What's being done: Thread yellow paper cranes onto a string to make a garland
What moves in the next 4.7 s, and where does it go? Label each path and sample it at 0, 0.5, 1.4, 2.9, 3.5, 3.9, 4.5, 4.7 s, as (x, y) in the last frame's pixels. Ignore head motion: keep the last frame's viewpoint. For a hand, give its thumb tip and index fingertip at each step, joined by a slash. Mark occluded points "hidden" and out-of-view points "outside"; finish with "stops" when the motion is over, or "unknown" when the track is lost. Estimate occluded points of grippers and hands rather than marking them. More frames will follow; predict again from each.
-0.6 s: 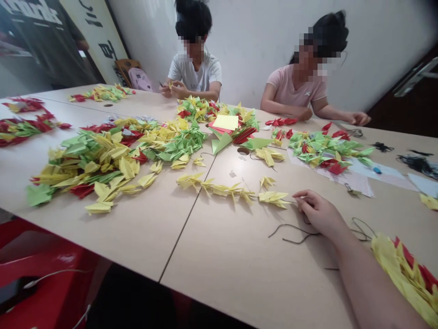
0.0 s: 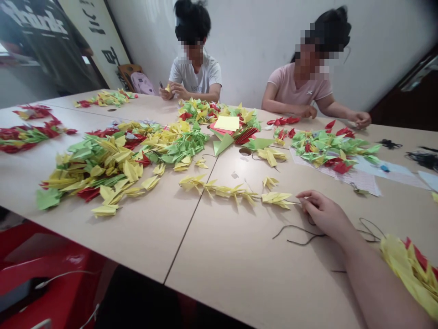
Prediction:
string of yellow paper cranes: (236, 193) (237, 194) (239, 191) (247, 184) (236, 198) (222, 193) (243, 202) (248, 204)
right hand: (302, 201)/(297, 199) (302, 197)/(299, 197) (326, 189)/(324, 187) (343, 187)/(345, 186) (305, 193)/(304, 195) (286, 207)/(283, 208) (292, 196)/(291, 198) (291, 197)/(291, 197)

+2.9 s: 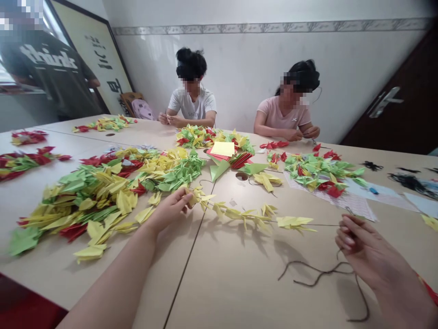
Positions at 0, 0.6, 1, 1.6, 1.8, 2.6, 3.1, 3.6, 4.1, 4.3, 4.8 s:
string of yellow paper cranes: (248, 217) (237, 231) (222, 226) (245, 235) (250, 238) (238, 229) (235, 227) (254, 234) (256, 236) (255, 224) (238, 247)
left hand: (194, 193)/(192, 200) (206, 201)/(200, 191) (263, 249)/(261, 240) (257, 247)/(255, 239) (257, 247)/(254, 239) (232, 217)/(229, 210) (186, 199)/(176, 203) (209, 220)/(203, 212) (200, 200)/(205, 197) (195, 193)/(200, 185) (199, 197)/(200, 201)
right hand: (342, 219)/(343, 217) (306, 226)/(305, 226) (290, 243)/(287, 244) (294, 230)/(293, 230) (293, 230)/(293, 228) (317, 223)/(315, 220) (334, 225)/(332, 218) (355, 227)/(356, 224) (367, 226)/(371, 224) unknown

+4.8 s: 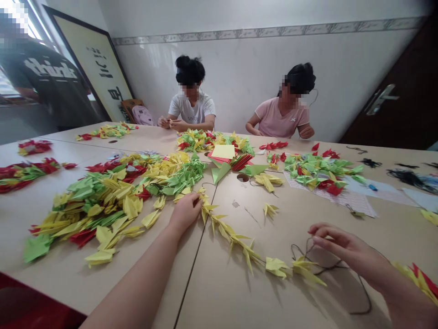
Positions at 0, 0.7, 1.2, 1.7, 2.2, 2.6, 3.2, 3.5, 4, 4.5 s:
string of yellow paper cranes: (243, 247) (239, 245) (236, 247) (231, 243) (231, 229) stops
single yellow paper crane: (270, 210) (307, 207) stops
left hand: (203, 200)/(204, 203) (207, 201)/(207, 203) (209, 200)/(204, 204) (227, 194)/(222, 198) (234, 194)/(232, 199) (238, 194)/(233, 202) (238, 192)/(232, 199) (238, 192)/(232, 200) (236, 190)/(229, 197) (240, 193)/(231, 195)
right hand: (315, 238)/(319, 245) (274, 214)/(268, 210) (243, 216)/(241, 221) (240, 196)/(238, 203) (239, 192)/(240, 198) (239, 192)/(242, 200) (239, 193)/(243, 200) stops

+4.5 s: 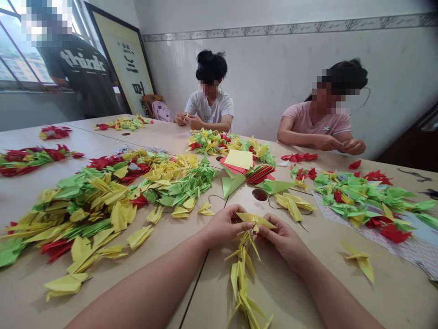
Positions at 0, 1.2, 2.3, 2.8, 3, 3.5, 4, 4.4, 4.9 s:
string of yellow paper cranes: (242, 274) (249, 276) (252, 277) (253, 278) (253, 279) (253, 277) (252, 278) (252, 277) (253, 273)
left hand: (259, 225)/(245, 220) (250, 233)/(250, 233) (253, 223)/(246, 233) (254, 222)/(248, 232) (253, 220)/(246, 231) (253, 223)/(247, 227) (255, 227)/(245, 227) (252, 221)/(242, 221) (248, 217)/(240, 218)
right hand: (257, 226)/(262, 231) (273, 214)/(277, 221) (259, 221)/(260, 233) (257, 223)/(259, 234) (257, 222)/(259, 234) (257, 227)/(256, 232) (257, 228)/(258, 234) (261, 222)/(264, 221) (263, 236)/(257, 234)

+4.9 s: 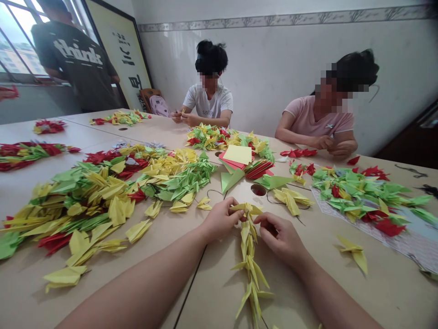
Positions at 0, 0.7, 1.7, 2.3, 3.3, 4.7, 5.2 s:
string of yellow paper cranes: (250, 265) (245, 268) (252, 263) (253, 263) (256, 262) (261, 261) (261, 257)
left hand: (246, 211)/(239, 213) (243, 213)/(236, 219) (252, 217)/(245, 227) (252, 216)/(247, 224) (243, 207)/(241, 214) (242, 208)/(240, 203) (253, 228)/(249, 218)
right hand: (261, 229)/(255, 228) (253, 229)/(254, 236) (256, 220)/(256, 229) (256, 217)/(256, 225) (252, 233)/(254, 239) (254, 225)/(257, 232) (258, 219)/(262, 227)

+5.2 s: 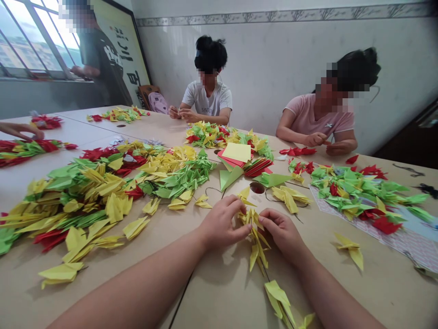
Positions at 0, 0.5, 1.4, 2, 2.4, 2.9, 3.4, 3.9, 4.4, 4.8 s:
string of yellow paper cranes: (259, 254) (259, 253) (259, 251) (258, 250) (257, 252) (258, 249) (253, 245) (263, 241) (260, 242) (259, 242)
left hand: (251, 225)/(247, 215) (248, 213)/(243, 220) (250, 215)/(245, 225) (250, 216)/(245, 223) (251, 219)/(246, 225) (245, 209)/(241, 219) (239, 203)/(235, 211) (239, 204)/(234, 212) (238, 207)/(236, 210) (244, 211)/(242, 208)
right hand: (256, 217)/(260, 225) (254, 217)/(258, 223) (256, 216)/(260, 224) (254, 220)/(256, 223) (254, 222)/(257, 226) (262, 224)/(263, 217) (254, 229)/(256, 230) (262, 219)/(264, 223) stops

